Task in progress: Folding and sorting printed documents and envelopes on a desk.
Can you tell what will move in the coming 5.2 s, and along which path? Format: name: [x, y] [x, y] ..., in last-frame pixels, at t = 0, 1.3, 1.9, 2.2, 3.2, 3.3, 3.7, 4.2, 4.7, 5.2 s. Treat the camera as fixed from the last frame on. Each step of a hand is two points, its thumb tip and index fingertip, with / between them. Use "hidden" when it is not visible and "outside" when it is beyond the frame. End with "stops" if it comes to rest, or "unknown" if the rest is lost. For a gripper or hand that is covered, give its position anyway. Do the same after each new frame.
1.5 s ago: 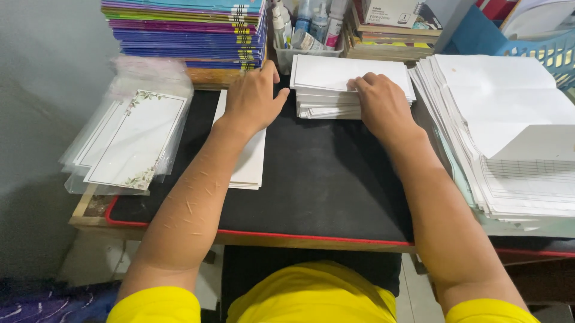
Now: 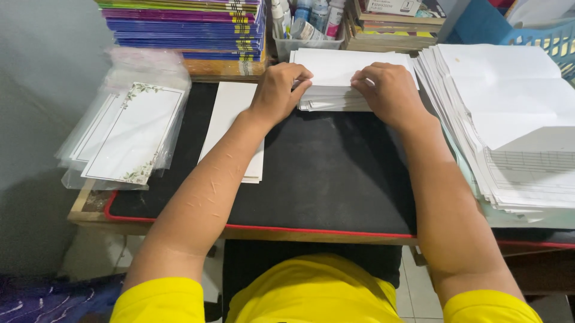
white envelope with patterned flap: [346, 69] [348, 59] [288, 79] [280, 137] [281, 167] [281, 167] [281, 167] [281, 167] [285, 161] [273, 164]
white envelope with patterned flap: hidden [364, 123] [364, 123] [365, 119] [372, 116] [370, 117] [367, 110] [374, 36] [350, 67] [366, 64]
left hand: [311, 84]/[311, 81] [325, 68]/[321, 47] [264, 49]/[263, 28] [263, 89]/[270, 74] [316, 117]/[298, 96] [317, 119]/[300, 99] [319, 102]/[308, 77] [288, 41]/[269, 42] [250, 122]/[243, 76] [295, 96]/[297, 64]
right hand: [355, 83]/[357, 82] [404, 58]/[397, 55] [367, 76]/[382, 48] [350, 109]/[361, 73] [339, 158]/[346, 106] [338, 159]/[346, 107] [337, 151]/[347, 98] [384, 44]/[369, 35] [346, 91]/[358, 62] [318, 110]/[323, 85]

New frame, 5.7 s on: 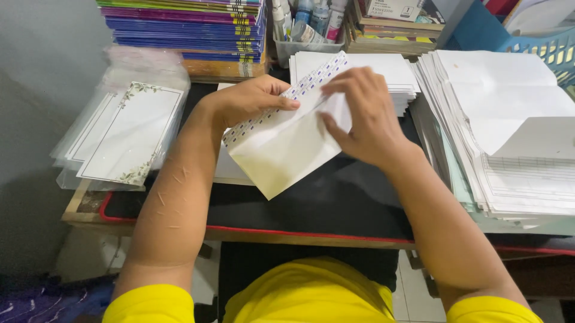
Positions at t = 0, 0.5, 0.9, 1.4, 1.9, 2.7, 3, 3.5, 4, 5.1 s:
white envelope with patterned flap: [287, 133] [299, 137] [323, 129] [340, 151] [337, 154] [332, 183] stops
tri-folded printed form: hidden hidden hidden [323, 112] [340, 82] [332, 95] [336, 100] [324, 95] [310, 90] [306, 85]
left hand: [301, 108]/[302, 115] [307, 111]/[314, 117] [295, 84]/[324, 96] [299, 154]/[300, 129] [277, 151]/[288, 132] [337, 113]/[338, 99] [338, 111]/[330, 87] [330, 90]/[318, 66] [306, 63]/[297, 60] [235, 14]/[272, 17]
right hand: [323, 113]/[329, 93] [314, 148]/[323, 139] [337, 134]/[338, 117] [341, 116]/[347, 122] [380, 75]/[381, 85] [341, 88]/[343, 89] [335, 97]/[338, 104] [308, 123]/[328, 87] [339, 98]/[341, 82] [336, 115]/[327, 81]

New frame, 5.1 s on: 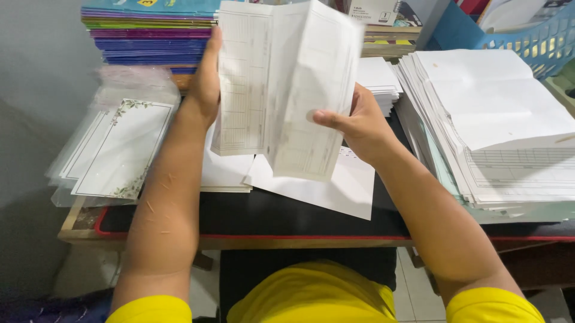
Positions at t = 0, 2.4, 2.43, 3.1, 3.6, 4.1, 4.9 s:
white envelope with patterned flap: [316, 187] [316, 187] [316, 187] [316, 187] [320, 171] [317, 179] [302, 118]
tri-folded printed form: [287, 90] [512, 111] [511, 112] [503, 111] [491, 105] stops
left hand: [215, 27]/[253, 28] [295, 102]/[294, 93] [295, 102]/[294, 93] [300, 123]/[292, 113] [313, 145]/[317, 130] [320, 159]/[318, 155] [304, 105]/[306, 104]
right hand: [317, 116]/[308, 85] outside outside [552, 150]/[566, 164] [452, 119]/[481, 105] [355, 93]/[365, 87] [348, 92]/[365, 82]

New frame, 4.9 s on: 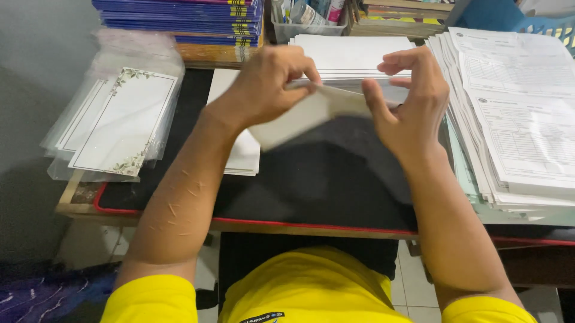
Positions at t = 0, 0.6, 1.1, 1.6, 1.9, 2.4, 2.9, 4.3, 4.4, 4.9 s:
white envelope with patterned flap: [310, 112] [271, 81] [231, 120] [218, 127] [226, 127] stops
white envelope with patterned flap: [355, 54] [355, 54] [355, 54] [355, 54] [355, 54] [358, 57] [356, 49] [301, 133] [302, 135] [327, 88]
left hand: [311, 90]/[314, 89] [263, 29]/[260, 34] [217, 89]/[217, 79] [222, 99]/[201, 96] [215, 110]/[209, 88] [233, 71]/[224, 61] [303, 54]/[280, 20] [308, 85]/[310, 86] [308, 87]/[311, 87] [267, 17]/[306, 46]
right hand: [362, 78]/[382, 68] [284, 136]/[280, 133] [299, 115]/[309, 89] [373, 89]/[358, 54] [366, 81]/[361, 70] [365, 81]/[361, 74] [392, 60]/[390, 59] [322, 123]/[323, 107] [321, 128]/[327, 117] [346, 97]/[358, 96]

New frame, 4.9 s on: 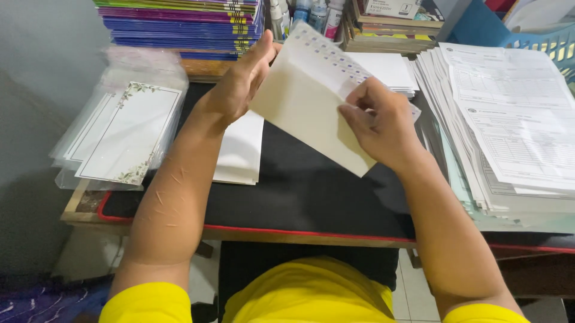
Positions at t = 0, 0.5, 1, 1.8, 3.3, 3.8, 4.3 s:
white envelope with patterned flap: [323, 100] [325, 117] [304, 137] [335, 167] stops
tri-folded printed form: hidden [345, 65] [364, 77] [352, 108] [324, 113] [320, 112] [323, 116]
left hand: [268, 37]/[304, 62] [296, 100]/[300, 70] [277, 119]/[283, 95] [368, 145]/[345, 76] unknown
right hand: [342, 108]/[353, 108] [356, 90]/[360, 104] [393, 72]/[388, 84] [337, 110]/[364, 117] [340, 101]/[336, 114] [342, 99]/[336, 112] [346, 103]/[336, 108]

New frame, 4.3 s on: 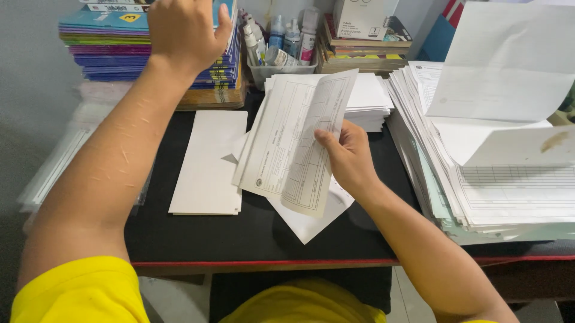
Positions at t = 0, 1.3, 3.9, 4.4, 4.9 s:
tri-folded printed form: [499, 72] [499, 72] [503, 93] [527, 103] [493, 137]
tri-folded printed form: [296, 142] [256, 84] hidden outside [567, 96]
left hand: [226, 10]/[208, 9] [219, 82]/[218, 60] [457, 70]/[435, 47] [510, 162]/[516, 166] [480, 211]/[493, 178]
right hand: [317, 128]/[308, 133] [331, 114]/[314, 103] unknown

